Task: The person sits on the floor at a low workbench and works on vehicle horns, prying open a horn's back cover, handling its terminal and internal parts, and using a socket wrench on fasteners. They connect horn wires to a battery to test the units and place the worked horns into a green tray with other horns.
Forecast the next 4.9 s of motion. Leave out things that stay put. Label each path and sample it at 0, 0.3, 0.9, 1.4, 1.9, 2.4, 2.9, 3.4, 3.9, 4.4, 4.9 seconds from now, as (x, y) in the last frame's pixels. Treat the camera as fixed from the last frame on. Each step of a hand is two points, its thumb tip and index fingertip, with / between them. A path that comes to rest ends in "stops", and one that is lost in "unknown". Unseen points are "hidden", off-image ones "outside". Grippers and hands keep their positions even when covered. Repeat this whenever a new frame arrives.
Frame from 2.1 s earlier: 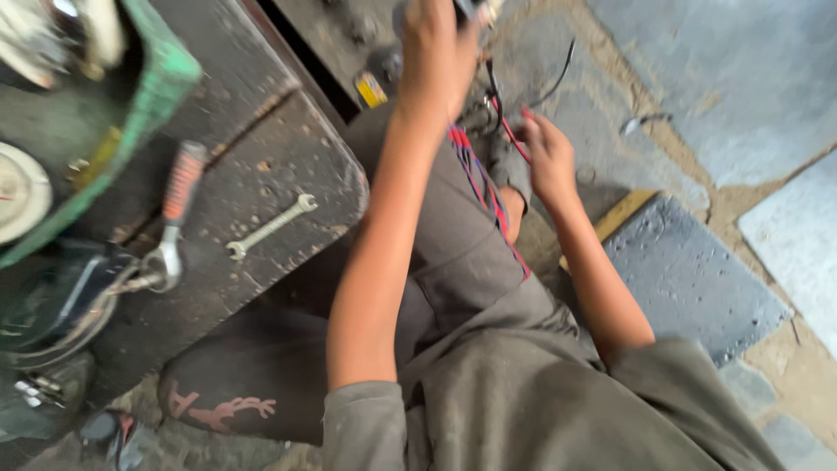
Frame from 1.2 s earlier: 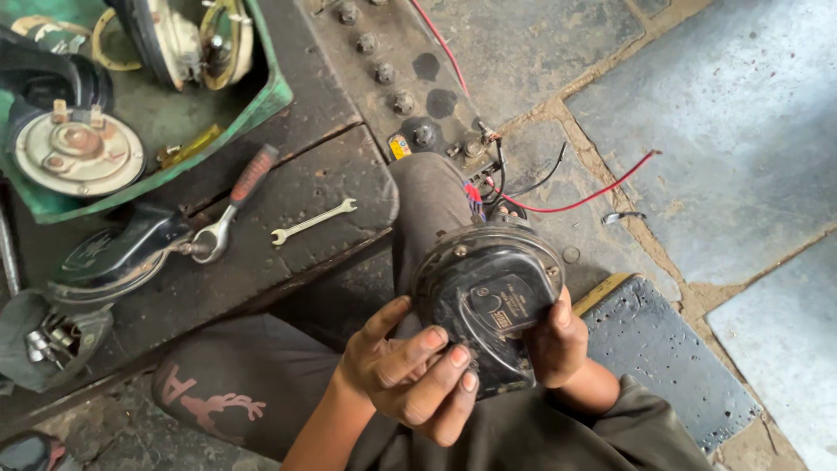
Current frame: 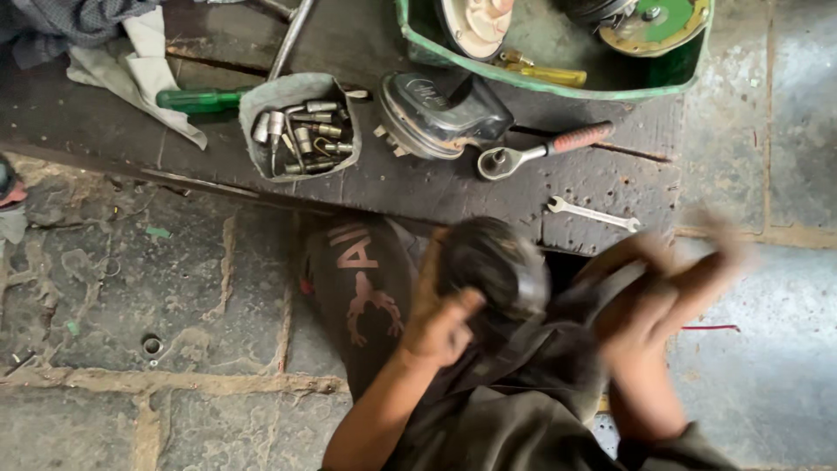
black snail-shaped vehicle horn: (492, 272) (464, 284) (474, 284) (511, 309) (514, 310) (526, 307) (539, 316) (534, 309) (574, 189) (554, 157) (580, 138)
ratchet socket wrench with red handle: (543, 149) (513, 154) (570, 338) (608, 365) (652, 340) (662, 372) (605, 370) (595, 346) (643, 210) (609, 162) (615, 148)
left hand: (492, 301)/(475, 219) (456, 297)/(445, 225) (475, 290)/(452, 231) (515, 317)/(506, 261) (517, 318)/(508, 261) (529, 314)/(524, 260) (541, 319)/(537, 262) (542, 313)/(537, 257) (586, 175)/(597, 124) (581, 152)/(590, 100) (586, 189)/(601, 134)
right hand: (619, 285)/(665, 205) (497, 187)/(516, 138) (573, 339)/(576, 334) (660, 367)/(602, 371) (661, 335)/(644, 343) (688, 368)/(653, 372) (624, 383)/(593, 368) (596, 355)/(588, 350) (651, 237)/(651, 190) (598, 185)/(627, 176) (609, 167)/(627, 160)

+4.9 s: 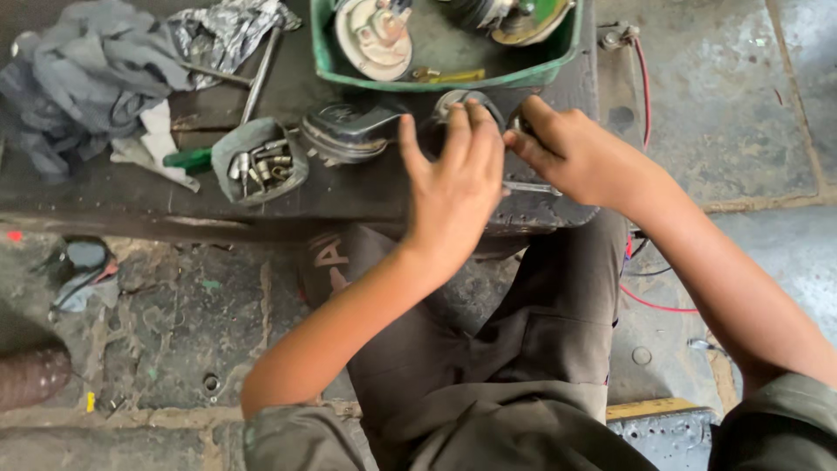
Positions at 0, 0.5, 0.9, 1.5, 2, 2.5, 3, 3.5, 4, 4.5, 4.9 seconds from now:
black snail-shaped vehicle horn: (468, 120) (449, 132) (453, 130) (476, 154) (487, 156) (459, 155) (448, 149) (451, 159) (459, 163) stops
ratchet socket wrench with red handle: (521, 126) (510, 136) (502, 145) (510, 158) (519, 149) (495, 140) (489, 151) (489, 148) (491, 157) (491, 153) (487, 168)
left hand: (492, 164)/(481, 113) (462, 127)/(458, 108) (445, 124)/(438, 75) (457, 132)/(463, 98) (473, 194)/(480, 129) (450, 169)/(450, 144) (464, 212)/(464, 163) (476, 200)/(446, 153) (465, 196)/(472, 162) (462, 200)/(473, 169) (463, 196)/(472, 175)
right hand: (507, 141)/(530, 133) (462, 174)/(481, 145) (494, 158)/(503, 138) (500, 171)/(515, 157) (506, 159)/(520, 150) (482, 155)/(503, 145) (478, 156)/(483, 155) (481, 152)/(485, 158) (483, 157)/(491, 169) (489, 154)/(495, 171) (476, 179)/(495, 168)

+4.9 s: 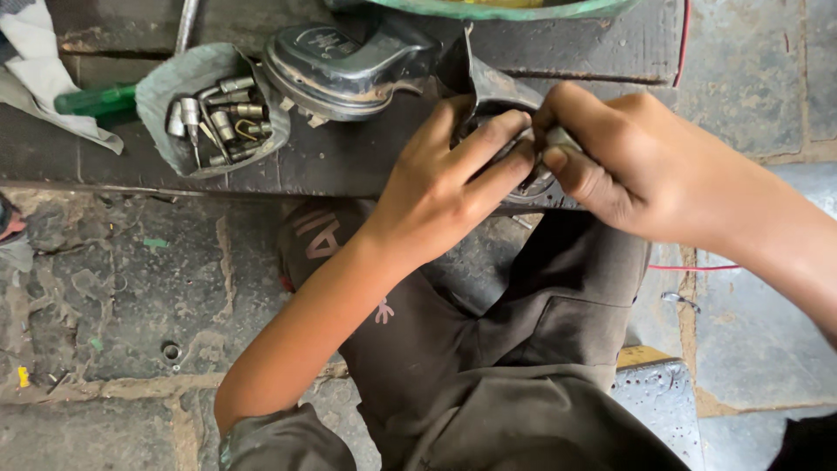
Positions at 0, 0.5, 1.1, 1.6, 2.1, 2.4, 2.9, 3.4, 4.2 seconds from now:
ratchet socket wrench with red handle: (557, 141) (570, 139) (573, 162) (578, 147) (590, 164) (587, 172) (562, 159) (577, 207) (600, 282)
left hand: (504, 171)/(525, 147) (514, 152)/(519, 128) (534, 153)/(543, 136) (504, 151)/(515, 129) (506, 154)/(515, 142) (518, 150)/(514, 145) (510, 143)/(538, 124) (531, 133)/(534, 127) (500, 179)/(514, 125)
right hand: (544, 160)/(562, 140) (556, 159)/(583, 135) (572, 150)/(592, 173) (550, 156)/(563, 126) (562, 185)/(575, 141) (556, 178)/(581, 145) (537, 169)/(548, 160) (559, 151)/(593, 178) (608, 262)/(611, 191)

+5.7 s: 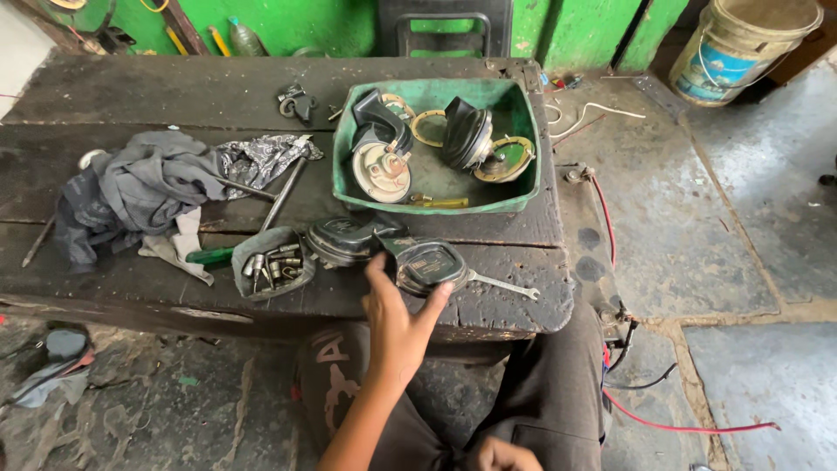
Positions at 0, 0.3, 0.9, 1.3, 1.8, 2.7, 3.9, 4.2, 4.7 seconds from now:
black snail-shaped vehicle horn: (426, 264) (440, 285) (399, 317) (397, 341) (390, 343) (422, 359) (435, 406) (426, 398) (444, 372)
ratchet socket wrench with red handle: hidden hidden (516, 448) (492, 394) (480, 395) (497, 392) (504, 410) (496, 417) (497, 470)
left hand: (448, 289)/(388, 255) (475, 318)/(414, 288) (381, 349)/(403, 267) (381, 385)/(393, 287) (389, 393)/(398, 303) (446, 394)/(410, 320) (458, 469)/(422, 384) (447, 461)/(416, 369) (419, 404)/(438, 330)
right hand: (505, 461)/(475, 455) (476, 470)/outside (537, 455)/(501, 413) (477, 399)/(479, 374) (459, 401)/(467, 378) (477, 401)/(486, 370) (484, 429)/(491, 405) (474, 432)/(488, 401) (470, 463)/(504, 441)

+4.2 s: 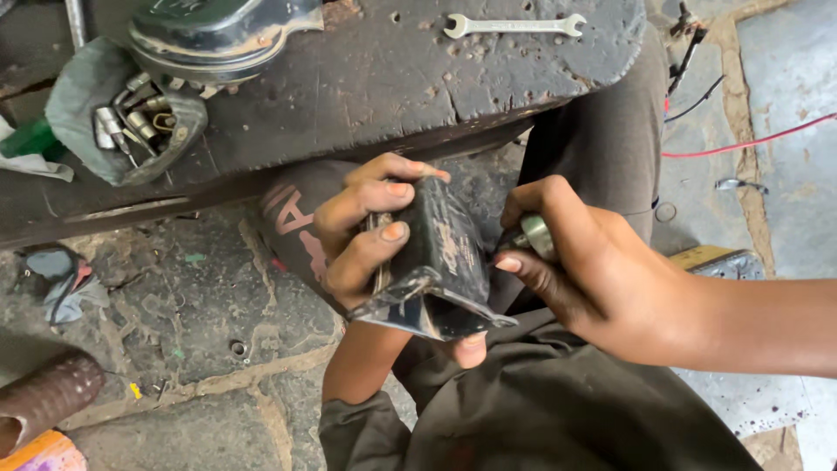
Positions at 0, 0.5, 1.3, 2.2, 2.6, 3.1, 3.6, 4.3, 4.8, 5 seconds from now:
black snail-shaped vehicle horn: (434, 264) (453, 214) (408, 213) (400, 218) (400, 240) (408, 284) (410, 235) (450, 305) (501, 313) (558, 310)
ratchet socket wrench with red handle: (536, 237) (551, 305) (570, 232) (542, 228) (517, 227) (510, 220) (519, 244) (549, 256) (530, 206) (539, 200)
left hand: (488, 334)/(406, 230) (426, 282)/(426, 147) (307, 208)/(423, 162) (299, 225)/(420, 171) (381, 297)/(410, 174) (426, 374)/(394, 228) (331, 270)/(407, 181) (458, 382)/(447, 237) (521, 390)/(481, 249) (575, 352)/(557, 283)
right hand: (510, 263)/(521, 219) (512, 298)/(558, 273) (538, 241)/(545, 196) (516, 243)/(517, 202) (501, 237)/(517, 192) (495, 237)/(511, 189) (537, 257)/(508, 246) (538, 264)/(553, 234) (519, 231)/(514, 184) (531, 235)/(519, 183)

